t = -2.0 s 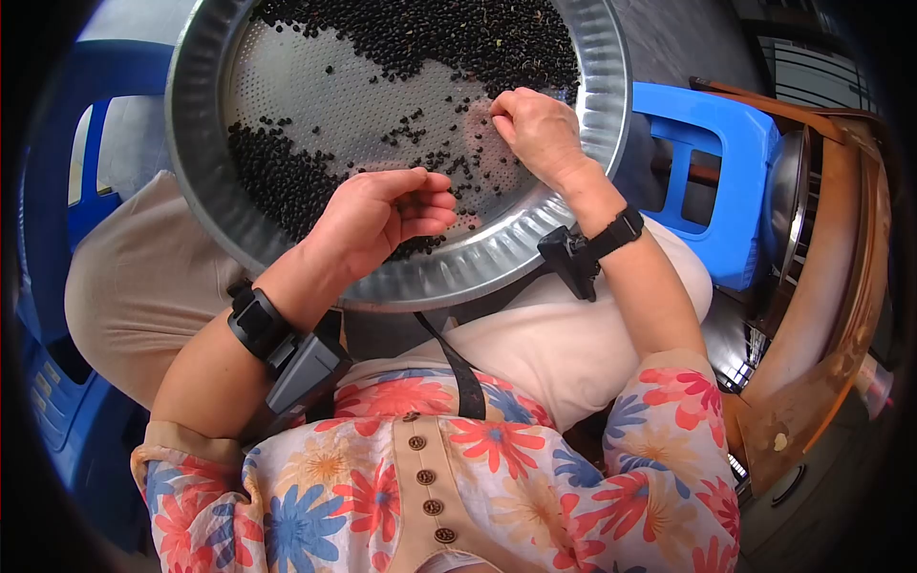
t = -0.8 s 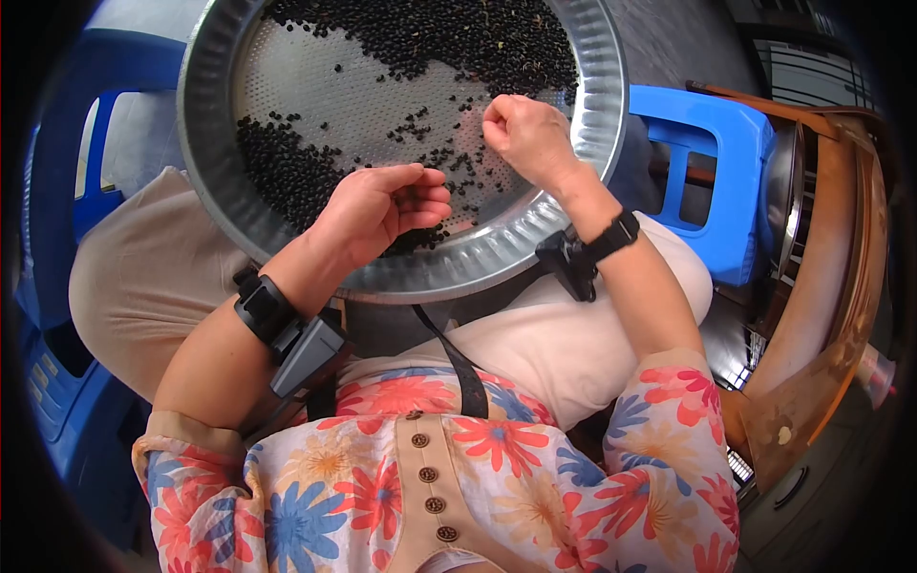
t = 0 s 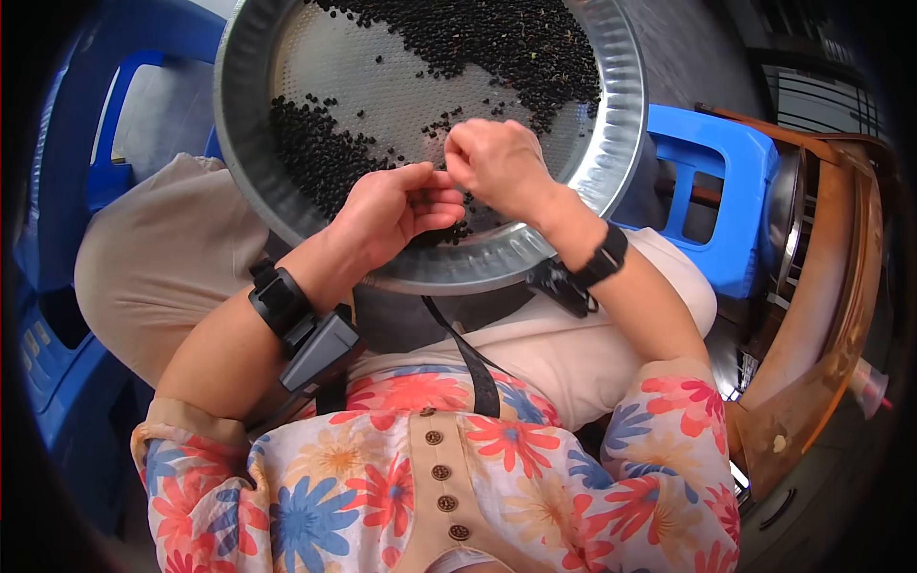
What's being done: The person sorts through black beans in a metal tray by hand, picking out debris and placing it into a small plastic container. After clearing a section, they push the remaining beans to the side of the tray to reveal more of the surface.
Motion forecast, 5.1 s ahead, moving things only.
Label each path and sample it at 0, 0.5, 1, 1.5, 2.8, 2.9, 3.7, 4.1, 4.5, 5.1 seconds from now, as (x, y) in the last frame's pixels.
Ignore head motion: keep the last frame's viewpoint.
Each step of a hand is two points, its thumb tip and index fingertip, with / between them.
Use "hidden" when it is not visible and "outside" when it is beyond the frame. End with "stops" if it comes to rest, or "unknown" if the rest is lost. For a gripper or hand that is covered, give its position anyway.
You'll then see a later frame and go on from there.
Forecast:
left hand: (426, 168)/(451, 186) (456, 181)/(478, 200) (463, 206)/(481, 227) (439, 171)/(463, 182) (488, 254)/(502, 278) (488, 255)/(503, 280) (480, 234)/(493, 258) (417, 111)/(443, 122) (446, 148)/(471, 167) (458, 148)/(479, 169)
right hand: (449, 159)/(457, 160) (556, 131)/(552, 131) (446, 145)/(453, 140) (453, 197)/(454, 195) (449, 182)/(454, 181) (444, 189)/(448, 189) (451, 175)/(455, 176) (430, 156)/(439, 154) (541, 142)/(534, 131) (547, 141)/(541, 135)

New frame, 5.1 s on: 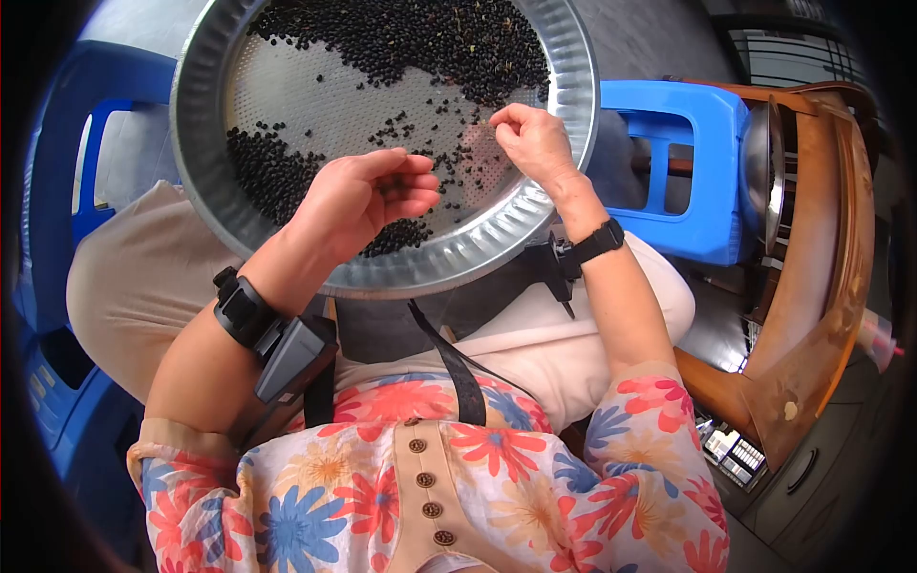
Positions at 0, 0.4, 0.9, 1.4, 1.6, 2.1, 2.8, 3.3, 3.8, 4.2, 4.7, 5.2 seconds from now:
right hand: (498, 131)/(492, 126) (489, 119)/(492, 121) (503, 137)/(504, 140) (492, 136)/(498, 134) (496, 132)/(501, 133) (405, 205)/(415, 203) (481, 146)/(486, 145) (514, 133)/(517, 136) (500, 139)/(504, 140) (448, 170)/(449, 172) (487, 124)/(477, 116) (491, 126)/(482, 125)

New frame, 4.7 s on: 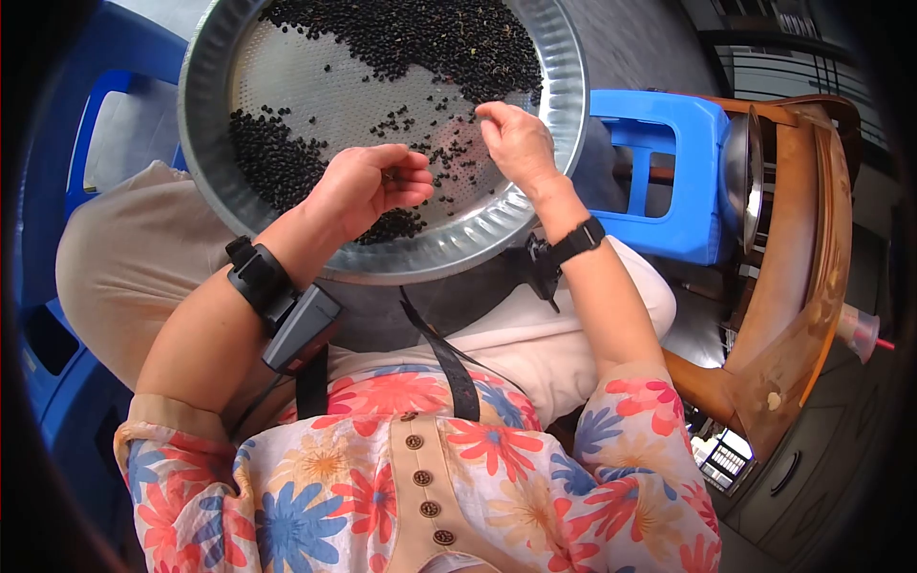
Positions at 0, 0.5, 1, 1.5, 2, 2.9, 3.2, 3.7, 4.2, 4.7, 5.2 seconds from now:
handful of bean debris and rejected beans: (388, 175) (388, 175) (388, 176) (388, 175) (383, 176) (391, 182) (388, 181) (382, 178) (381, 178) (387, 184) (393, 197)
left hand: (400, 147)/(420, 164) (401, 148)/(422, 165) (402, 147)/(420, 165) (401, 148)/(421, 164) (395, 147)/(415, 163) (405, 154)/(426, 172) (401, 153)/(422, 171) (395, 151)/(416, 167) (393, 150)/(413, 166) (400, 157)/(420, 175) (408, 171)/(426, 190)
right hand: (486, 123)/(477, 116) (489, 126)/(479, 125) (477, 114)/(479, 119) (471, 108)/(475, 111) (456, 139)/(449, 134) (426, 120)/(431, 120) (431, 123)/(429, 119) (422, 125)/(429, 127) (455, 123)/(447, 115) (434, 122)/(426, 117) (467, 128)/(465, 126)

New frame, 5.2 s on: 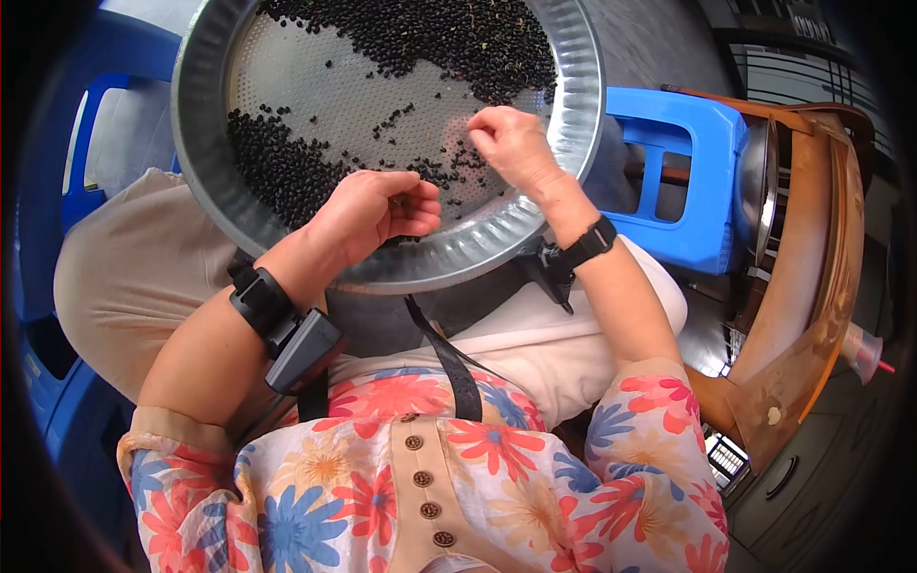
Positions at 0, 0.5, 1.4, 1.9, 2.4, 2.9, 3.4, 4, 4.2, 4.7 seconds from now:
handful of bean debris and rejected beans: (397, 202) (398, 199) (393, 187) stops
left hand: (413, 175)/(432, 194) (413, 172)/(432, 192) (407, 160)/(428, 178) (407, 160)/(428, 178) (407, 161)/(428, 179) (407, 162)/(426, 179) (408, 161)/(427, 179) (402, 155)/(423, 174) stops
right hand: (475, 128)/(474, 125) (433, 133)/(438, 131) (505, 108)/(496, 102) (490, 111)/(483, 107) (479, 110)/(484, 109) (485, 125)/(484, 127) (469, 133)/(478, 133) (469, 130)/(473, 134) (414, 180)/(423, 180) (476, 129)/(471, 124)

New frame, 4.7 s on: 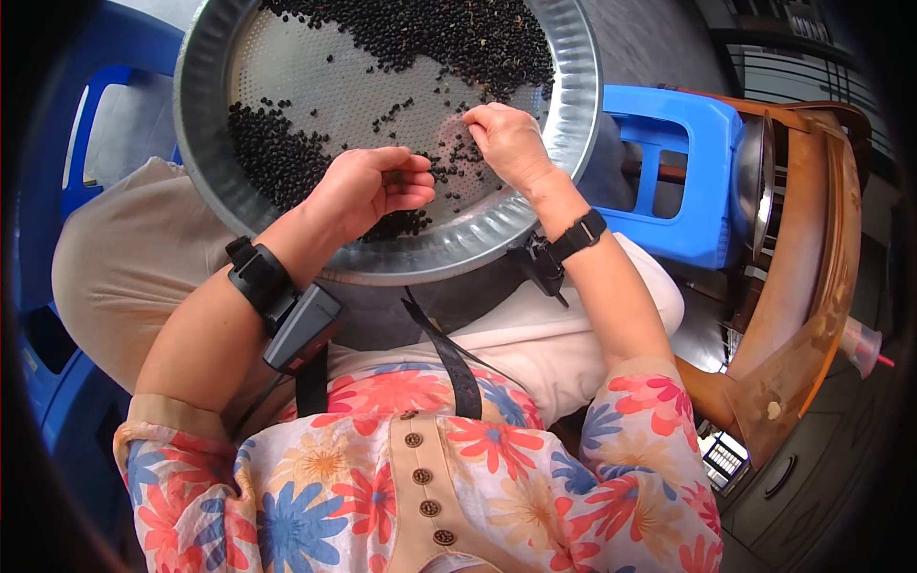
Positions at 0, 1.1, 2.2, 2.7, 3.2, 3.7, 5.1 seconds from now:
right hand: (475, 124)/(471, 120) (443, 147)/(441, 147) (480, 114)/(483, 119) (477, 119)/(464, 112) (470, 121)/(463, 100) (472, 103)/(476, 103) (494, 113)/(486, 104)

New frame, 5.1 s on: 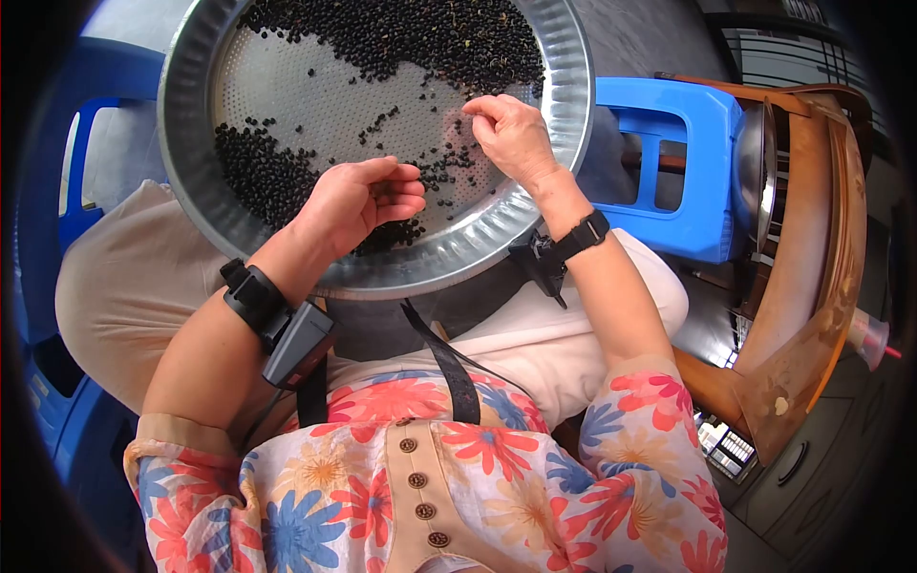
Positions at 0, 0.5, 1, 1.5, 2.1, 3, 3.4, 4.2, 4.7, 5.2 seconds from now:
handful of bean debris and rejected beans: (377, 189) (376, 189) (376, 188) (374, 187) (375, 186) (375, 185) (357, 176) (334, 174) (342, 177) (347, 176)
left hand: (389, 160)/(412, 177) (389, 160)/(413, 177) (389, 160)/(413, 177) (386, 158)/(409, 173) (388, 156)/(412, 174) (387, 155)/(411, 171) (359, 138)/(388, 149) (329, 139)/(360, 149) (341, 140)/(370, 152) (349, 140)/(378, 151)
right hand: (482, 115)/(473, 106) (479, 102)/(477, 98) (467, 92)/(469, 89) (449, 119)/(452, 120) (457, 92)/(463, 90) (453, 92)/(457, 91) (385, 142)/(391, 146) (346, 151)/(354, 148) (381, 95)/(390, 89) (397, 132)/(398, 133)

